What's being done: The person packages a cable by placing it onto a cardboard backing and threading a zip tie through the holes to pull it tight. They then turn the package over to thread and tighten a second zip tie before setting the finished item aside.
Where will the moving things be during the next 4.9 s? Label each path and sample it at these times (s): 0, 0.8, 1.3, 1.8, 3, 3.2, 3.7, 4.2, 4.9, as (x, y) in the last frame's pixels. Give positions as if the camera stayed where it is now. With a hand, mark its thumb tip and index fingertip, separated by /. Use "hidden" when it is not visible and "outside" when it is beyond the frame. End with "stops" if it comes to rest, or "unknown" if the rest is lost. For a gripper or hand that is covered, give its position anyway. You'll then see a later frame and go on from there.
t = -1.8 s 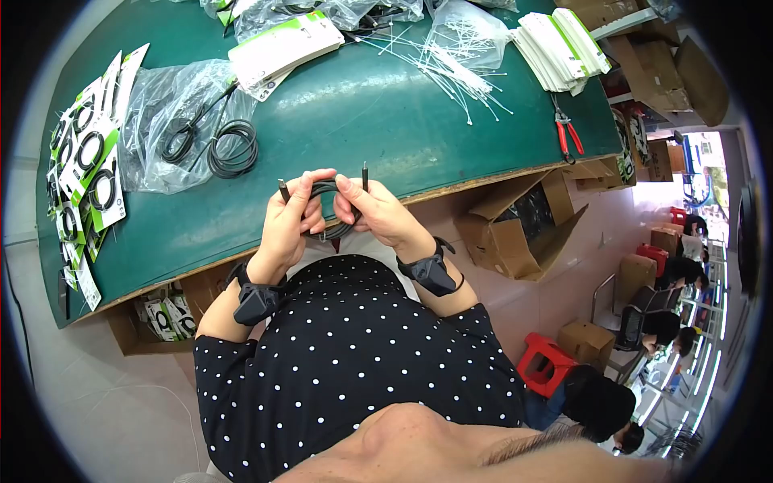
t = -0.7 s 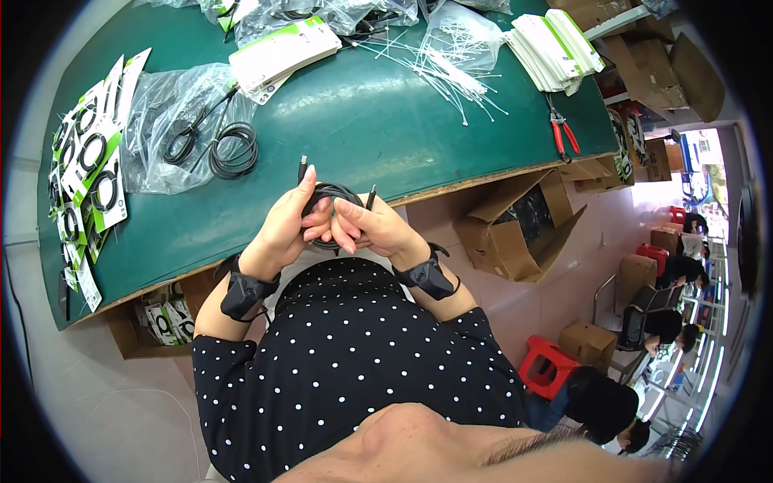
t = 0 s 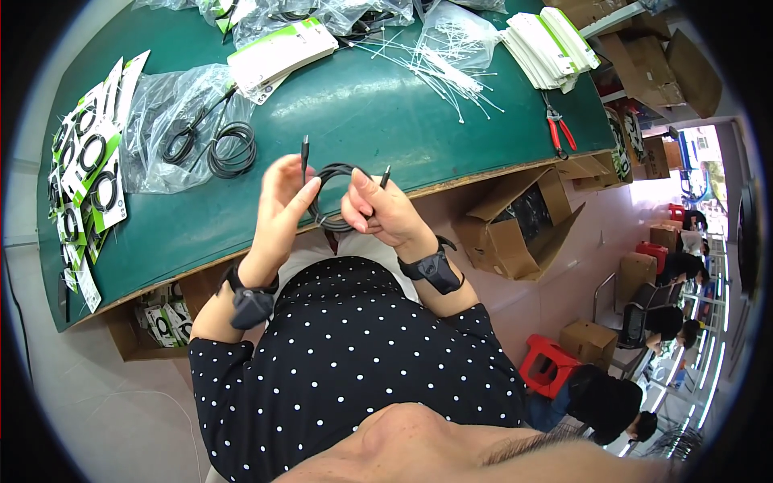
coiled black cable: (337, 196) (330, 184) (330, 187) (357, 214) (398, 166) (407, 165) (408, 160) (360, 179) (348, 200)
white and green backing card: (283, 52) (283, 52) (283, 52) (283, 52) (282, 41) (286, 42) (285, 52) (358, 194) (354, 204)
left hand: (304, 167)/(310, 178) (338, 219)/(331, 202) (337, 221)/(330, 210) (340, 243)/(333, 238) (271, 81)/(272, 59) (271, 85)/(276, 69) (272, 103)/(279, 87) (338, 225)/(345, 209) (332, 237)/(346, 220)
right hand: (361, 169)/(368, 212) (341, 165)/(341, 196) (341, 166)/(335, 184) (370, 245)/(358, 225) (412, 192)/(410, 177) (421, 189)/(420, 174) (421, 183)/(422, 167) (364, 201)/(363, 187) (367, 227)/(359, 215)

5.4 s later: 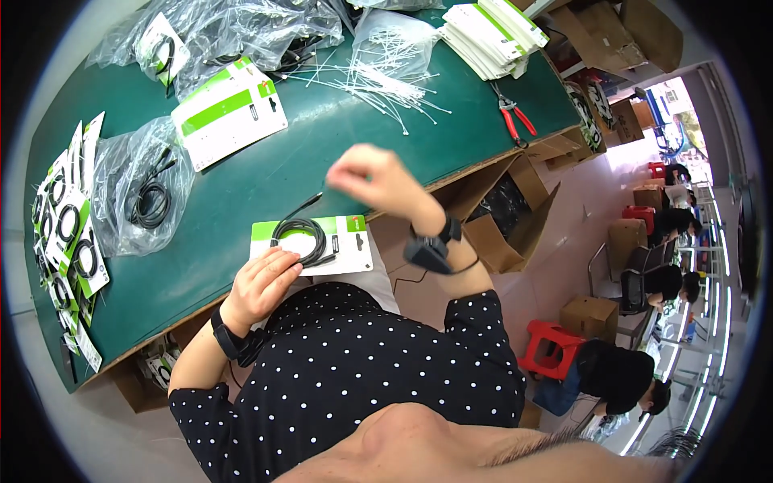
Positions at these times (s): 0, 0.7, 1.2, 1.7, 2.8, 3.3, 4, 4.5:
white zip tie: hidden (378, 96) (376, 116) (359, 156) (318, 233) (319, 221) (319, 215) (324, 192)
left hand: (290, 275)/(297, 266) (290, 277)/(294, 268) (292, 275)/(294, 269) (292, 276)/(294, 270) (294, 281)/(295, 270) (294, 278)/(295, 266) (291, 286)/(296, 272) (289, 261)/(288, 252)
right hand: (337, 182)/(335, 176) (374, 106)/(377, 101) (377, 116)/(376, 117) (356, 170)/(355, 165) (330, 220)/(320, 220) (329, 229)/(321, 227) (333, 219)/(321, 215) (342, 184)/(339, 179)

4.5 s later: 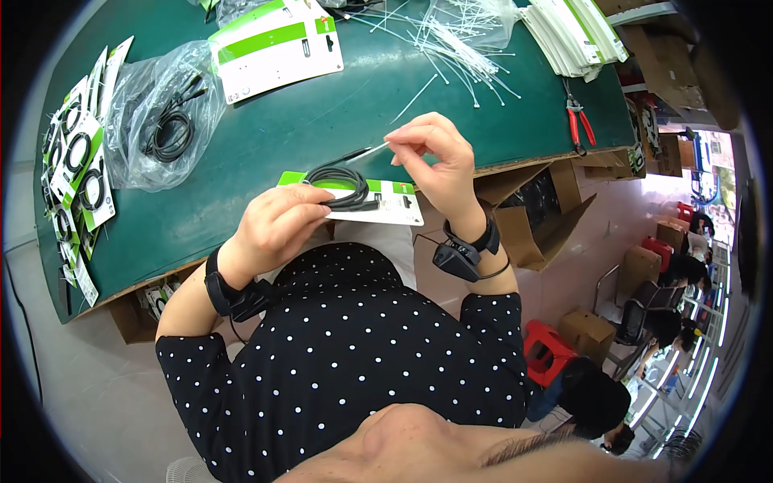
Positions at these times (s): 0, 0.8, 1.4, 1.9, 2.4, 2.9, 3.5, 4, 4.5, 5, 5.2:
coiled black cable: (336, 188) hidden hidden hidden (319, 151) (323, 152) hidden hidden hidden hidden hidden
white and green backing card: (350, 199) (336, 157) (329, 153) (333, 145) (341, 157) (345, 159) (356, 184) (358, 232) (356, 265) (360, 279) (361, 282)
white zip tie: (372, 151) (361, 212) (346, 210) (343, 214) (339, 217) (338, 211) (337, 204) (334, 232) (353, 231) (350, 249) (351, 256)
left hand: (318, 220)/(320, 211) (287, 157)/(290, 156) (284, 167)/(283, 158) (290, 174)/(283, 163) (304, 183)/(298, 177) (308, 183)/(304, 176) (320, 193)/(317, 181) (338, 213)/(331, 206) (345, 237)/(337, 232) (348, 259)/(343, 249) (352, 265)/(345, 254)
right hand: (394, 146)/(393, 139) (353, 208)/(361, 203) (338, 211)/(350, 210) unknown

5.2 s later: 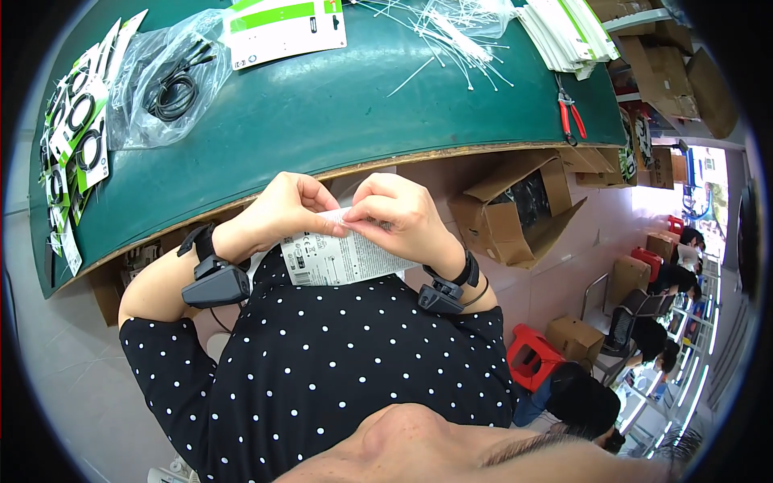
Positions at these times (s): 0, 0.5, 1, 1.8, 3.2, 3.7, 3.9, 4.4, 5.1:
white and green backing card: (350, 246) (353, 253) (355, 256) (376, 257) (358, 235) (362, 242) (364, 245) (367, 254) (367, 254)
white zip tie: (342, 217) (349, 224) (353, 230) (347, 224) (347, 198) (355, 184) (352, 194) (353, 217) (357, 222)
left hand: (342, 229)/(335, 219) (353, 232)/(338, 226) (355, 236)/(340, 230) (331, 260)/(333, 253) (331, 228)/(325, 216) unknown
right hand: (353, 220)/(355, 216) (368, 230)/(359, 224) (373, 236)/(363, 230) (359, 201)/(354, 205) (347, 189)/(343, 192) (352, 188)/(348, 192) (353, 193)/(352, 191) (365, 212)/(362, 204) (366, 214)/(361, 211)

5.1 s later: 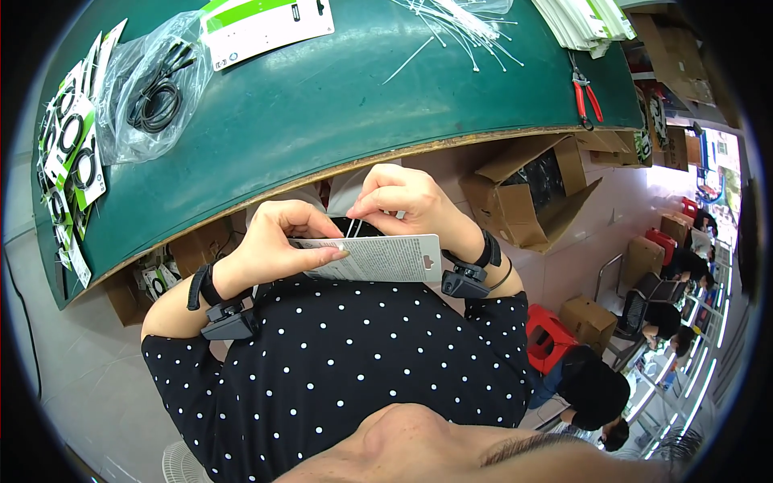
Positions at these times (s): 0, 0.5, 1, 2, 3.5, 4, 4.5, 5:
coiled black cable: (355, 229) (353, 246) (346, 239) (342, 236) (247, 118) (250, 141) (269, 149) (292, 172)
white and green backing card: (366, 258) (369, 267) (376, 278) (376, 275) (292, 115) (293, 143) (306, 156) (316, 181)
white zip tie: (354, 226) (357, 241) (352, 260) (345, 266) (281, 161) (286, 185) (295, 201) (308, 218)
left hand: (336, 258)/(335, 240) (335, 268)/(329, 252) (335, 274)/(328, 267) (335, 266)/(328, 258) (254, 152)/(240, 154) (258, 177)/(245, 182) (266, 181)/(251, 180) (292, 211)/(292, 203)
right hand: (364, 215)/(357, 214) (372, 232)/(360, 228) (378, 251)/(365, 247) (365, 254)/(355, 249) (300, 200)/(299, 195) (292, 207)/(291, 201) (290, 210)/(290, 205) (333, 220)/(323, 202)

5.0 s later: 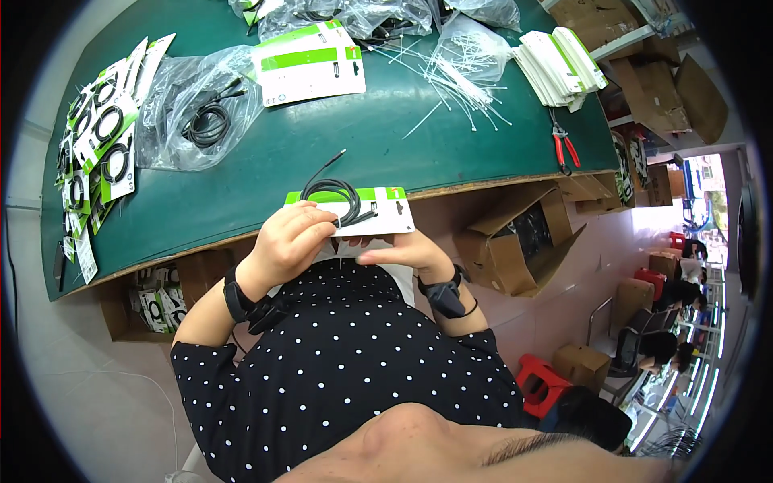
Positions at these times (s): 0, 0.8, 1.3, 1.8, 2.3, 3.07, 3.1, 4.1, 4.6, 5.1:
coiled black cable: (330, 202) (336, 218) (337, 216) (343, 214) (341, 217) (338, 218) (338, 219) (341, 225) (341, 234) (339, 236)
white and green backing card: (349, 211) (348, 217) (343, 214) (348, 213) (347, 214) (346, 216) (346, 216) (351, 209) (354, 227) (349, 231)
white zip tie: (339, 242) (352, 236) (355, 233) (356, 232) (356, 232) (354, 236) (354, 236) (352, 244) (351, 248) (349, 251)
left hand: (324, 236)/(328, 226) (325, 209)/(322, 193) (325, 206)/(324, 192) (330, 203)/(328, 193) (331, 203)/(329, 192) (325, 207)/(324, 188) (325, 208)/(323, 187) (336, 216)/(334, 200) (332, 229)/(331, 214) (329, 231)/(328, 217)
right hand: (358, 247)/(351, 231) (409, 197)/(414, 197) (348, 204)/(349, 192) (359, 204)/(364, 196) (361, 215)/(371, 207) (348, 204)/(343, 190) (348, 205)/(343, 190) (360, 214)/(353, 200) (416, 117)/(426, 117) (428, 115)/(427, 113)

